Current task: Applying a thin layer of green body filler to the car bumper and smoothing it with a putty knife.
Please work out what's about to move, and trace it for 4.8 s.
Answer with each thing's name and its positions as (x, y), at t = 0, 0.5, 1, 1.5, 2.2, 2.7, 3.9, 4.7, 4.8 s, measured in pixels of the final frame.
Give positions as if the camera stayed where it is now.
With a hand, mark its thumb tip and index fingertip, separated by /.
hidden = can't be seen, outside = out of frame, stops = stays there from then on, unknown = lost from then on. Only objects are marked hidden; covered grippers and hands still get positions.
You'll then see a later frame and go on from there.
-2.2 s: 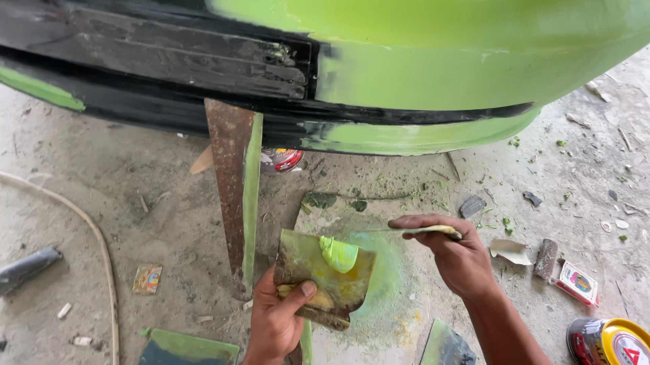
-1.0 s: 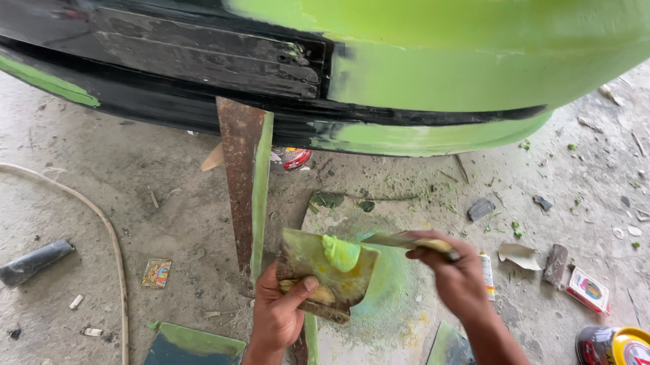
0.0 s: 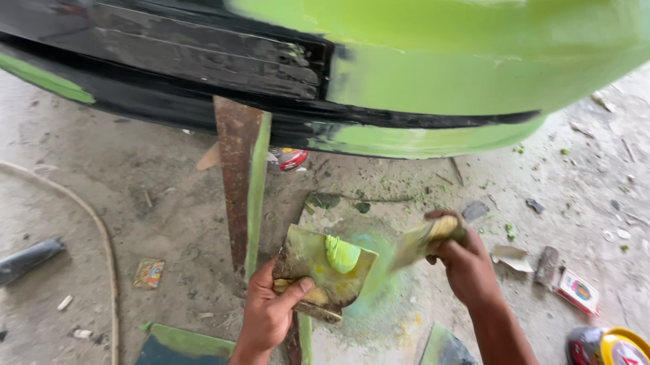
wide metal scraper loaded with green filler: (324, 271) (379, 277) (374, 270) (390, 286) (356, 270) (332, 267) (343, 273) (349, 286) (324, 259)
putty knife with yellowish handle: (425, 240) (448, 285) (435, 272) (391, 242) (427, 274) (424, 221) (380, 257) (400, 240) (411, 235)
left hand: (311, 288)/(312, 265) (368, 291)/(375, 264) (361, 285)/(366, 258) (374, 301)/(376, 269) (344, 285)/(349, 268) (317, 283)/(316, 257) (347, 298)/(334, 259) (335, 305)/(332, 280) (322, 287)/(317, 264)
right hand: (436, 258)/(427, 229) (413, 261)/(397, 255) (409, 252)/(392, 245) (397, 235)/(394, 223) (399, 262)/(380, 255) (430, 238)/(429, 219) (376, 260)/(402, 276) (415, 251)/(393, 246) (417, 252)/(405, 231)

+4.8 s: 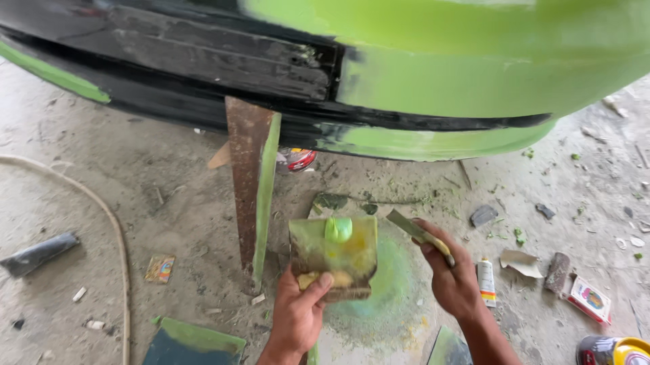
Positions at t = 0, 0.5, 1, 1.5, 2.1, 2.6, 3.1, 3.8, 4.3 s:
wide metal scraper loaded with green filler: (333, 258) (333, 255) (336, 256) (335, 257) (356, 280) (336, 257) (355, 271) (329, 255) (328, 252)
putty knife with yellowish handle: (419, 235) (372, 258) (369, 249) (369, 253) (407, 241) (400, 243) (420, 244) (379, 255) (365, 249)
left hand: (331, 285)/(326, 262) (341, 276)/(340, 259) (337, 278)/(332, 262) (344, 279)/(344, 262) (349, 299)/(345, 274) (341, 281)/(337, 260) (358, 292)/(358, 264) (334, 274)/(334, 267) (335, 277)/(327, 254)
right hand: (426, 252)/(414, 231) (389, 284)/(366, 254) (393, 274)/(366, 250) (393, 281)/(367, 251) (420, 256)/(406, 255) (407, 250)/(415, 251) (414, 259)/(407, 258) (394, 270)/(378, 246) (396, 281)/(366, 250)

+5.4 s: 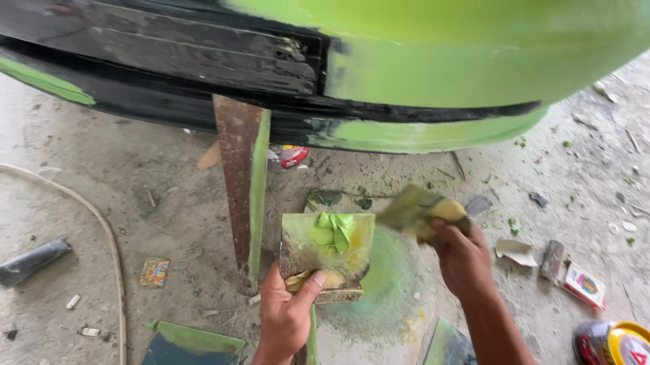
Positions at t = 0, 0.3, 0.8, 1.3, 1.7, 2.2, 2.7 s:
wide metal scraper loaded with green filler: (326, 255) (334, 260) (336, 267) (315, 252) (322, 256) (352, 273) (357, 282)
putty knife with yellowish handle: (421, 211) (388, 242) (394, 254) (407, 237) (419, 233) (399, 239) (396, 231)
left hand: (324, 281)/(319, 256) (342, 285)/(336, 259) (343, 288)/(339, 265) (311, 277)/(304, 250) (317, 277)/(314, 255) (353, 293)/(348, 260) (346, 302)/(342, 291)
right hand: (429, 233)/(425, 224) (391, 244)/(397, 255) (413, 268)/(402, 261) (416, 244)/(414, 233) (422, 240)/(421, 239) (402, 252)/(396, 254) (412, 253)/(395, 244)

